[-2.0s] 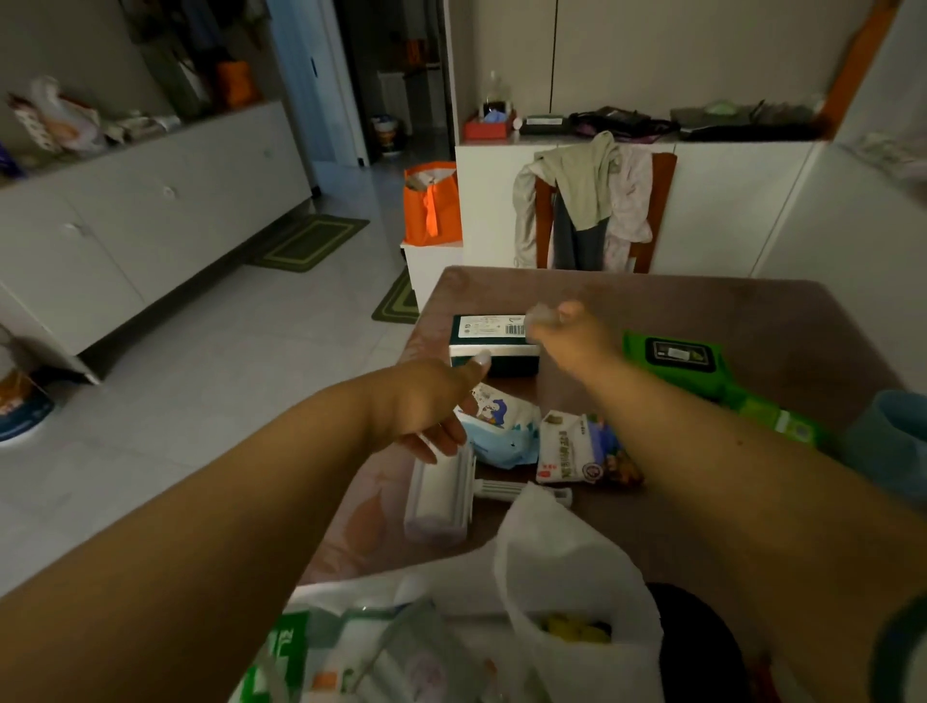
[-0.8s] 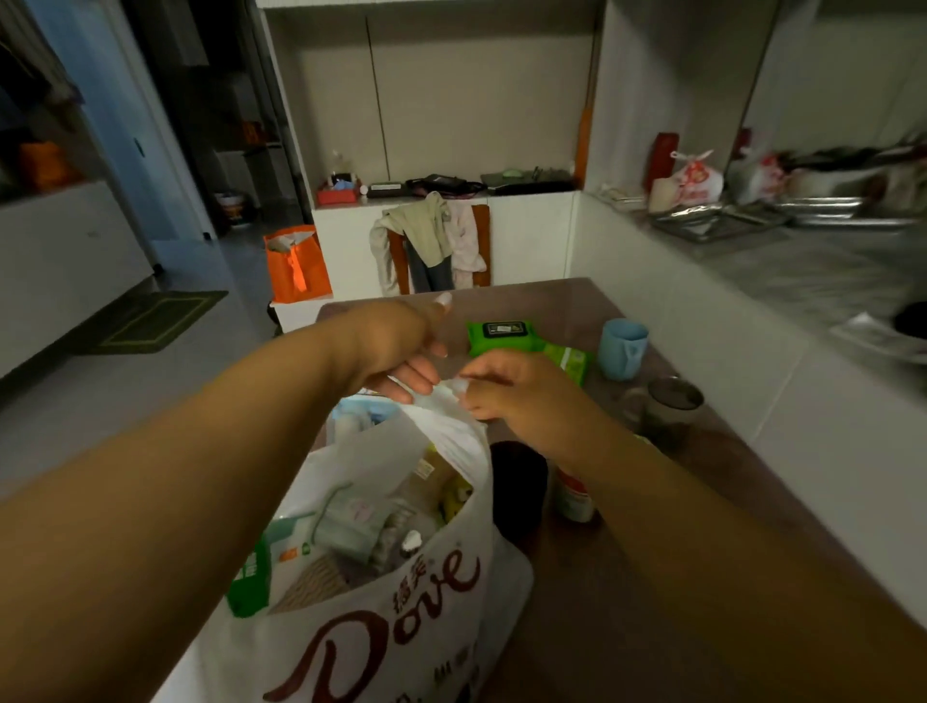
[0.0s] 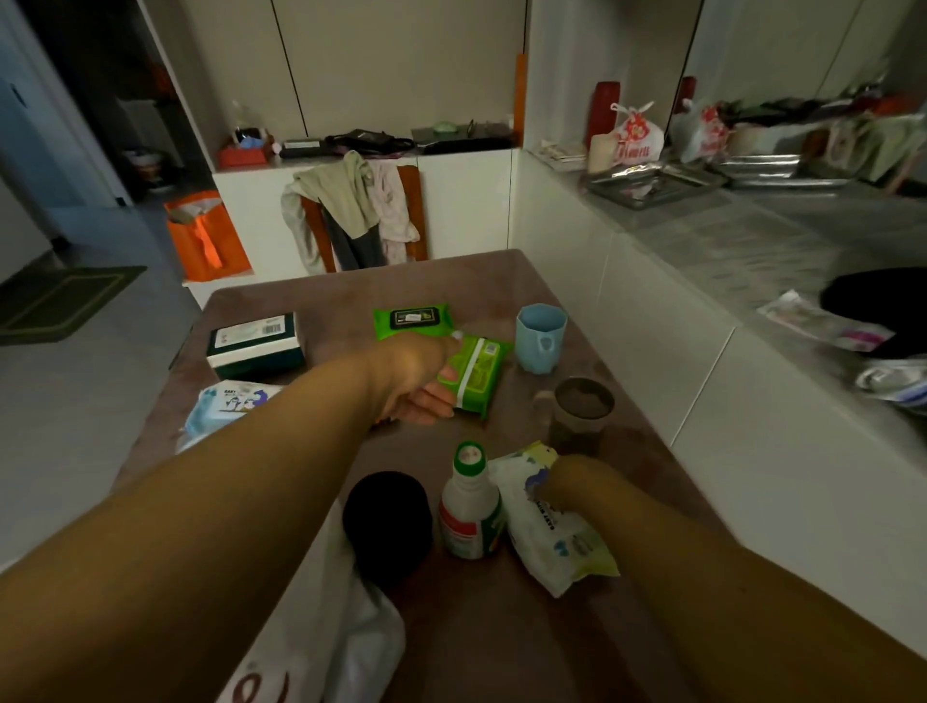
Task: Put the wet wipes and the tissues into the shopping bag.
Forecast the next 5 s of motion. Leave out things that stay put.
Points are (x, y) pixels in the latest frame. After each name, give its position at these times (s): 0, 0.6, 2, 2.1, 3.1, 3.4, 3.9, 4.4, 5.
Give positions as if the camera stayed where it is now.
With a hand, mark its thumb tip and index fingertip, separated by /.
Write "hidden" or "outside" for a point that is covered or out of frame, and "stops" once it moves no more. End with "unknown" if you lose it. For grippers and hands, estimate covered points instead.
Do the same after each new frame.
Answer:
white Dove shopping bag: (319, 638) (319, 638) (319, 638) (319, 638) (241, 671) (250, 673) (243, 659) (257, 616) (267, 491)
white and yellow wipes pack: (553, 522) (547, 509) (274, 307) (258, 360) (124, 682) (166, 692) (141, 651) stops
green wipes pack with white seam: (472, 373) (472, 373) (309, 222) (242, 248) (49, 612) (148, 643) (167, 486) stops
left hand: (460, 333)/(458, 382) (443, 325)/(441, 367) (238, 235)/(256, 272) (190, 212)/(245, 247) (160, 517)/(201, 515) (240, 561)/(205, 586) (4, 502)/outside (58, 411)/(96, 432) outside/(10, 300)
right hand: (527, 481)/(550, 474) (516, 482)/(547, 458) (324, 213)/(309, 219) (259, 235)/(241, 239) (211, 260)/(164, 353) (201, 234)/(130, 335) (243, 243)/(183, 314) (259, 243)/(196, 303) (288, 178)/(240, 258)

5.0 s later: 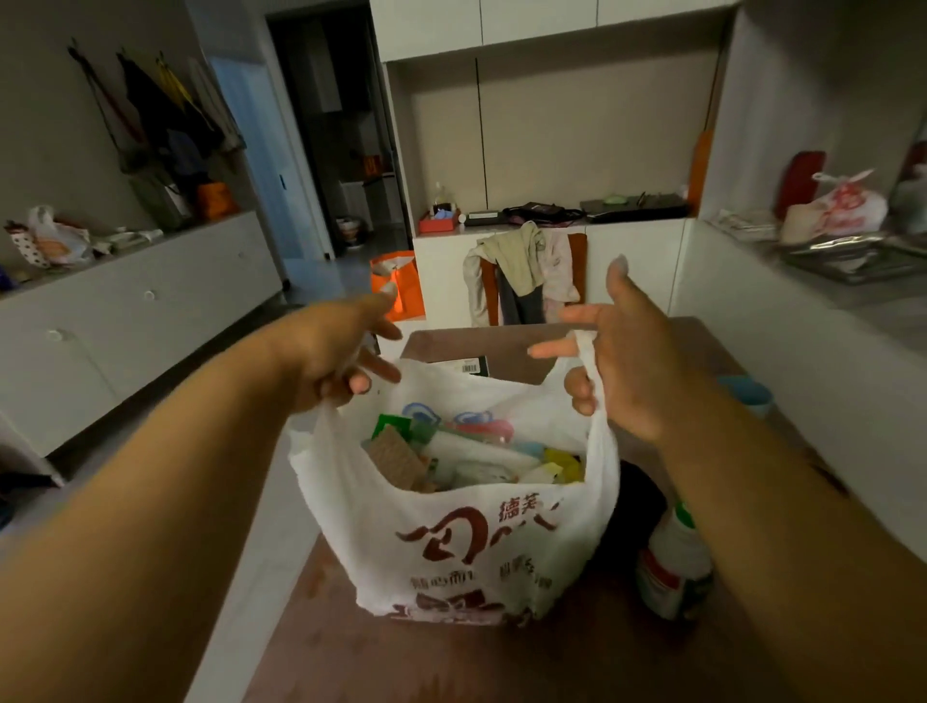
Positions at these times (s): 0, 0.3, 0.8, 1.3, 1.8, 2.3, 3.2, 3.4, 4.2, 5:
white Dove shopping bag: (463, 507) (461, 513) (487, 556) (500, 501) (500, 501) (500, 501) (500, 501) (500, 501) (500, 501) (493, 538)
green wipes pack with black lid: (592, 387) (592, 387) (592, 387) (592, 387) (592, 387) (592, 387) (575, 380) (590, 397) (528, 257) (541, 304)
blue baby wipes pack: (443, 432) (443, 432) (443, 432) (443, 432) (443, 432) (449, 443) (494, 364) (490, 373) (470, 330) (484, 322)
left hand: (396, 280)/(404, 331) (393, 278)/(391, 324) (405, 333)/(396, 376) (431, 254)/(404, 298) (450, 330)/(440, 348) (448, 410)/(426, 427) (481, 329)/(489, 341) (477, 337)/(484, 348) (452, 282)/(462, 298) (413, 299)/(406, 369)
right hand: (607, 262)/(540, 314) (618, 209)/(546, 283) (548, 290)/(536, 350) (555, 249)/(568, 302) (529, 318)/(540, 352) (472, 380)/(484, 413) (577, 402)/(587, 359) (570, 410)/(591, 386) (520, 234)/(514, 249) (550, 257)/(523, 257)

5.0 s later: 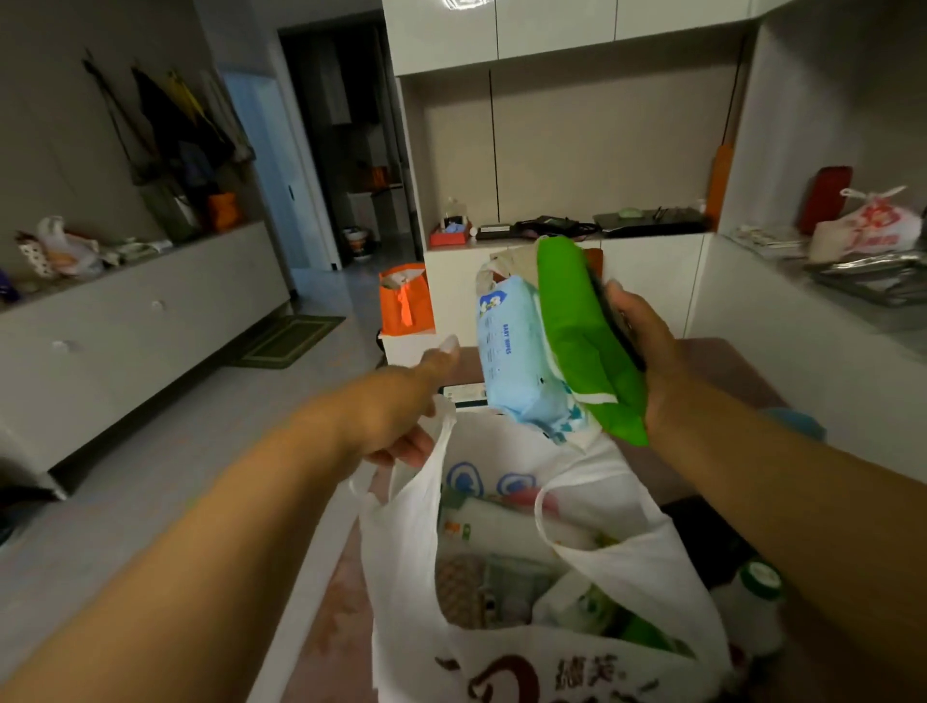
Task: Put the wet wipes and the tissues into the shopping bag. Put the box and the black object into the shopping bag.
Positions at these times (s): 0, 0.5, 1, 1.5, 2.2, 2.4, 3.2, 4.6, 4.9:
white Dove shopping bag: (529, 594) (515, 632) (520, 647) (538, 627) (516, 493) (516, 493) (516, 493) (553, 608) (546, 568)
green wipes pack with black lid: (591, 341) (475, 481) (482, 532) (555, 538) stops
blue baby wipes pack: (521, 355) (480, 566) (421, 544) (439, 572) stops
white packet with colorful picture: (561, 439) (561, 439) (561, 439) (561, 439) (561, 439) (561, 439) (574, 409) (463, 524) (463, 524)
left hand: (451, 336)/(440, 413) (346, 313)/(419, 360) (362, 329)/(425, 374) (426, 331)/(446, 389) (466, 327)/(456, 360) (478, 372)/(467, 404) (481, 366)/(477, 396) (490, 308)/(473, 353) (484, 367)/(470, 382)
right hand: (603, 289)/(571, 288) (461, 443)/(452, 466) (520, 500)/(514, 506) (568, 457)/(581, 490) (569, 371)/(580, 391) (559, 421)/(571, 425) (564, 411)/(580, 404) (644, 412)/(668, 443) (595, 402)/(615, 426)

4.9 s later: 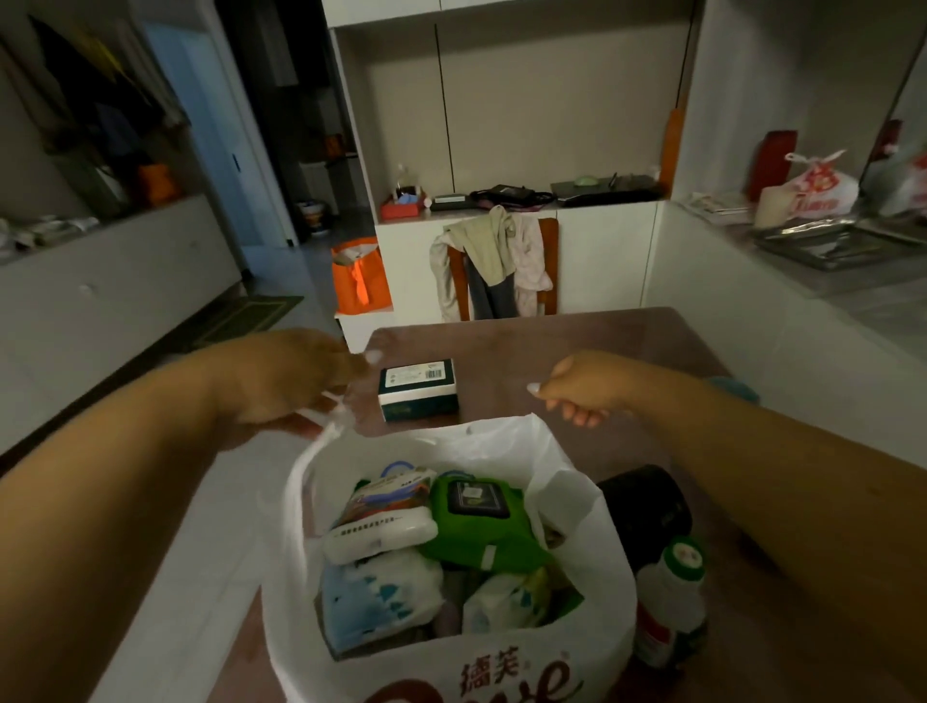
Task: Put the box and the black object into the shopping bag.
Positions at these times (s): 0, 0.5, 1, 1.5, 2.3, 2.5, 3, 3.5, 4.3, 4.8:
white Dove shopping bag: (449, 580) (419, 465) (397, 454) (419, 479) (440, 674) outside outside outside (405, 679) (430, 668)
dark green and white box: (417, 390) (417, 390) (413, 389) (426, 381) (350, 532) (324, 598) (304, 702) (306, 624) (318, 585) (318, 585)
black roll of plastic bags: (645, 510) (645, 510) (645, 510) (645, 510) (645, 510) (645, 510) (645, 510) (645, 510) (645, 510) (621, 525)
left hand: (383, 357)/(373, 374) (374, 377)/(344, 334) (370, 366)/(367, 345) (392, 362)/(371, 337) (289, 406)/(303, 411) (232, 400)/(259, 429) (181, 431)/(238, 452) (187, 387)/(241, 398) (313, 379)/(306, 420) (305, 367)/(328, 404)
right hand: (527, 385)/(548, 408) (426, 377)/(436, 364) (434, 417)/(439, 365) (431, 391)/(444, 365) (407, 557)/(358, 449) (372, 609)/(297, 523) outside/(217, 635) (309, 580)/(348, 553) (551, 406)/(565, 420) (641, 530)/(603, 475)

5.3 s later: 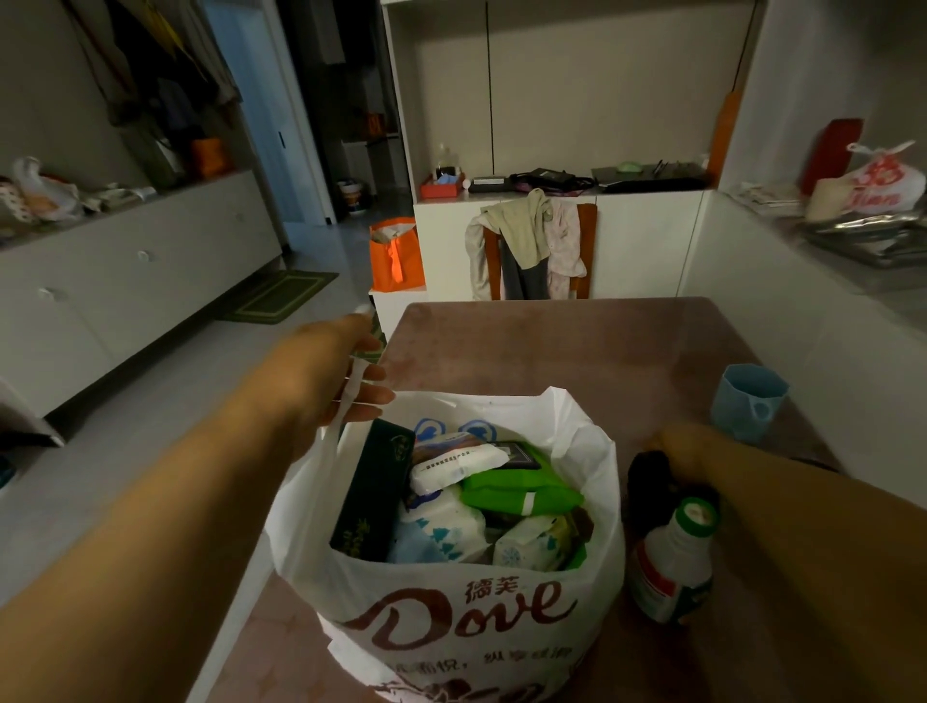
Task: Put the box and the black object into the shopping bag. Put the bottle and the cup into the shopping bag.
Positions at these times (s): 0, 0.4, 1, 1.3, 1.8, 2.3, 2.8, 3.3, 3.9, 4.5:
white Dove shopping bag: (456, 565) (449, 572) (445, 586) (450, 567) (482, 448) (561, 324) (564, 373) (560, 374) (564, 383) (564, 383)
black roll of plastic bags: (655, 490) (544, 355) (584, 380) stops
left hand: (369, 311)/(387, 349) (317, 292)/(346, 322) (306, 310)/(335, 334) (311, 306)/(331, 323) (361, 119)/(364, 122) (457, 104)/(458, 99) (488, 231)/(486, 225) (507, 233)/(505, 237) (466, 337)/(476, 351) (703, 542)/(685, 511)
right hand: (665, 458)/(671, 464) (551, 347)/(551, 328) (516, 408)/(536, 432) (571, 276)/(526, 379) (765, 10)/(651, 104) outside/(713, 21) (729, 147)/(671, 201) (690, 160)/(666, 211) (638, 212)/(617, 250) (744, 375)/(727, 405)

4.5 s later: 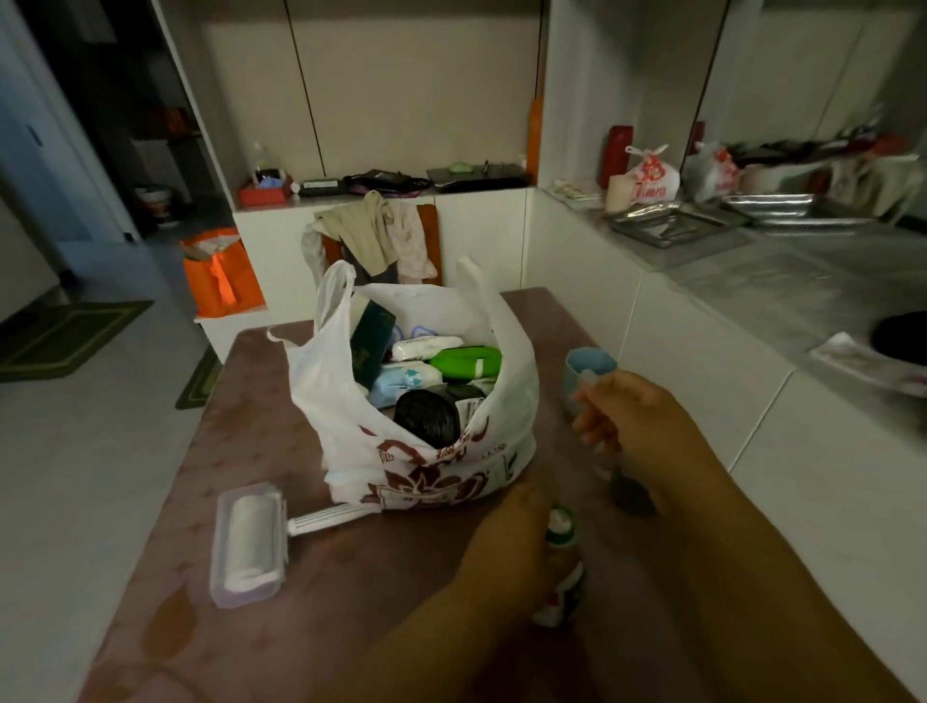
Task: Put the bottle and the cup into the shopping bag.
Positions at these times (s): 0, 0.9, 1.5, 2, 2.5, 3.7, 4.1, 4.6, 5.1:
white Dove shopping bag: (420, 406) (438, 400) (440, 409) (432, 395) (431, 401) stops
white bottle with green cap: (558, 568) (455, 336) (498, 366) stops
light blue cup: (587, 377) (587, 377) (587, 377) (587, 377) (587, 377) (591, 359) (592, 178) (502, 280) (470, 314)
translucent cup with beige handle: (630, 486) (630, 486) (630, 486) (630, 486) (630, 486) (592, 413) (540, 127) (458, 330) (448, 366)
left hand: (574, 545)/(553, 516) (445, 307)/(423, 305) (354, 275)/(293, 264) (320, 245)/(331, 255) (323, 234)/(344, 247) (347, 256)/(343, 259) (316, 239)/(342, 257) (280, 241)/(323, 266) (302, 233)/(329, 257)
right hand: (581, 374)/(572, 405) (555, 191)/(538, 213) (545, 194)/(521, 219) (527, 198)/(518, 199) (599, 403)/(615, 390) (595, 372)/(594, 364) (588, 88)/(581, 81) (483, 312)/(500, 305) (495, 282)/(532, 254)

